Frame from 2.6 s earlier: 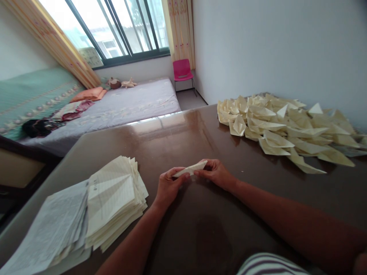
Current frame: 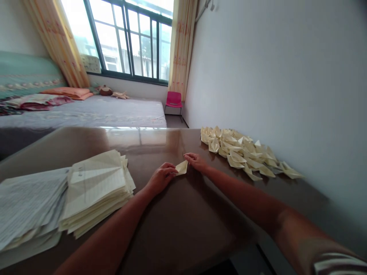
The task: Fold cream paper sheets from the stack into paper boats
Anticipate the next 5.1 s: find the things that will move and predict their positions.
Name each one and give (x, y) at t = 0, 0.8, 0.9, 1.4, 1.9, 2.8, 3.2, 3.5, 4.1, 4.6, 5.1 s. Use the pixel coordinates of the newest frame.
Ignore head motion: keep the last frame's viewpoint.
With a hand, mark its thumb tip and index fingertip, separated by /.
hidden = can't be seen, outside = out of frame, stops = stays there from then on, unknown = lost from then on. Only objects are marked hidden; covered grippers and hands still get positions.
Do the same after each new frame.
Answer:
cream paper boat: (182, 168) (184, 165) (197, 153) (222, 152) (225, 157) stops
cream lined paper sheet: (95, 180) (95, 180) (95, 180) (95, 180) (95, 180) (95, 180) (101, 181) (103, 180) (103, 178) (176, 176) (182, 173)
left hand: (176, 174)/(179, 174) (173, 171)/(178, 162) (170, 169)/(176, 162) (170, 172)/(177, 168) (173, 173)/(177, 171) (128, 191)/(127, 175) (115, 197)/(113, 180) (114, 198)/(113, 184) (107, 191)/(105, 193) (180, 191)/(177, 191) (170, 165)/(174, 174)
right hand: (185, 157)/(184, 157) (187, 166)/(185, 166) (203, 156)/(200, 156) (222, 157)/(224, 154) (193, 167)/(194, 165) (188, 169)/(185, 170) (189, 170)/(185, 170) (189, 170)/(185, 170) (188, 170)/(186, 170) (190, 189)/(178, 170) (193, 177)/(194, 181)

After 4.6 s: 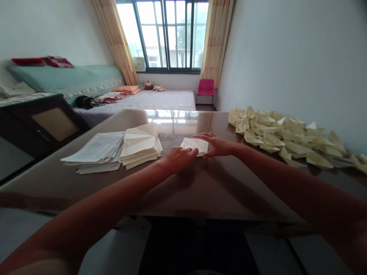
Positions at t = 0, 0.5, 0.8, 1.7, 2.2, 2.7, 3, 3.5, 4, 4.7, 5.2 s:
left hand: (194, 154)/(192, 155) (188, 133)/(192, 144) (191, 144)/(187, 132) (189, 147)/(191, 146) (190, 153)/(201, 152) (191, 155)/(199, 152) (188, 156)/(194, 153) (189, 153)/(193, 151) (189, 148)/(194, 146) (191, 152)/(189, 156) (190, 149)/(193, 148)
right hand: (205, 157)/(196, 140) (210, 148)/(211, 153) (207, 145)/(209, 147) (208, 146)/(205, 144) (208, 145)/(206, 144) (208, 157)/(205, 158) (213, 157)/(212, 160) (215, 144)/(204, 141) (207, 148)/(204, 148) (204, 145)/(203, 150) (202, 141)/(204, 146)

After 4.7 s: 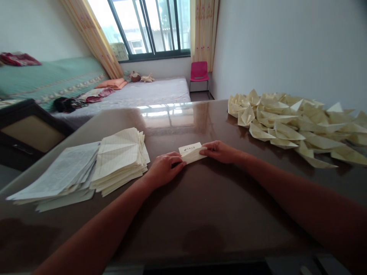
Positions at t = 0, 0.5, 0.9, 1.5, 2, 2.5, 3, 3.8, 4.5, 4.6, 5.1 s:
cream lined paper sheet: (192, 153) (190, 152) (190, 152) (189, 152) (189, 151) (188, 152) (190, 150) (192, 149) (199, 155) (197, 157) (190, 155)
left hand: (185, 163)/(184, 167) (183, 159)/(188, 156) (183, 160)/(189, 156) (184, 161)/(188, 159) (186, 164)/(190, 156) (185, 167)/(187, 161) (185, 167)/(186, 164) (183, 162)/(184, 157) (185, 162)/(191, 160) (186, 163)/(190, 163) (185, 167)/(190, 167)
right hand: (201, 153)/(201, 157) (198, 146)/(202, 150) (196, 145)/(200, 149) (196, 145)/(200, 147) (196, 146)/(200, 146) (196, 145)/(198, 145) (189, 171)/(184, 154) (196, 152)/(194, 133) (197, 146)/(197, 132) (198, 147)/(197, 132) (201, 170)/(194, 168)

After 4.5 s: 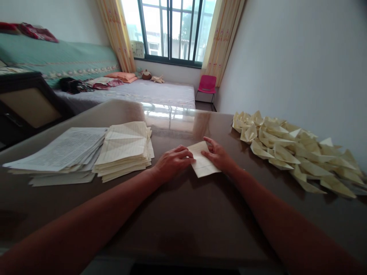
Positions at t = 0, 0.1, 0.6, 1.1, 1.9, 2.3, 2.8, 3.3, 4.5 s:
cream lined paper sheet: (204, 159) (202, 160) (196, 158) (196, 157) (195, 156) (194, 156) (196, 154) (192, 156) (197, 161)
left hand: (191, 163)/(196, 163) (192, 164)/(194, 165) (189, 168)/(193, 169) (184, 167)/(191, 169) (187, 171)/(194, 168) (189, 171)/(196, 169) (189, 171)/(196, 168) (185, 167)/(192, 163) (195, 167)/(189, 170)
right hand: (202, 150)/(203, 137) (203, 151)/(204, 137) (204, 174)/(198, 171) (203, 162)/(207, 166) (203, 163)/(207, 165) (203, 164)/(200, 162) (206, 169)/(204, 169) (205, 158)/(202, 160) (207, 169)/(200, 171)

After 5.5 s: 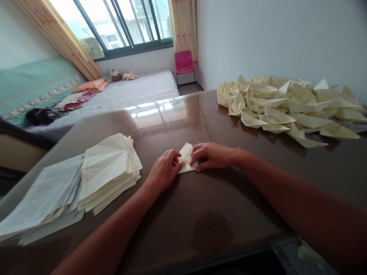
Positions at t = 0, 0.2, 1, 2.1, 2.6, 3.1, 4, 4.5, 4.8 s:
cream lined paper sheet: (186, 158) (186, 159) (186, 158) (187, 155) (183, 158) (184, 157) (182, 170) stops
left hand: (182, 164)/(181, 161) (181, 163)/(180, 161) (181, 164)/(181, 158) (184, 167)/(187, 165) (182, 178)/(192, 169) (185, 180)/(197, 169) (176, 165)/(185, 156) (177, 172)/(179, 166) (182, 185)/(181, 169)
right hand: (198, 172)/(192, 168) (198, 172)/(192, 168) (198, 172)/(191, 165) (198, 170)/(191, 168) (197, 167)/(191, 168) (193, 163)/(188, 161) (192, 160)/(184, 158) (191, 163)/(188, 164) (198, 183)/(187, 169)

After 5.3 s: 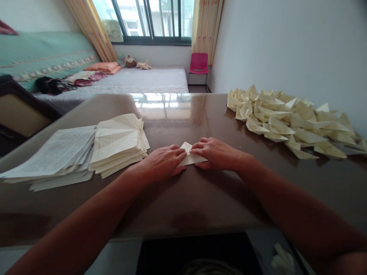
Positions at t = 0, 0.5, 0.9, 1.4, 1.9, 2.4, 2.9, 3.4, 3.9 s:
left hand: (185, 167)/(188, 157) (177, 168)/(188, 160) (180, 164)/(185, 162) (185, 160)/(184, 160) (183, 151)/(182, 153) (181, 153)/(185, 148) (184, 161)/(194, 155) (180, 163)/(188, 157) (171, 164)/(171, 166)
right hand: (197, 165)/(192, 157) (206, 164)/(189, 154) (203, 165)/(189, 155) (197, 158)/(195, 159) (195, 150)/(195, 152) (196, 150)/(196, 149) (199, 149)/(196, 148) (205, 160)/(202, 162) (203, 150)/(204, 152)

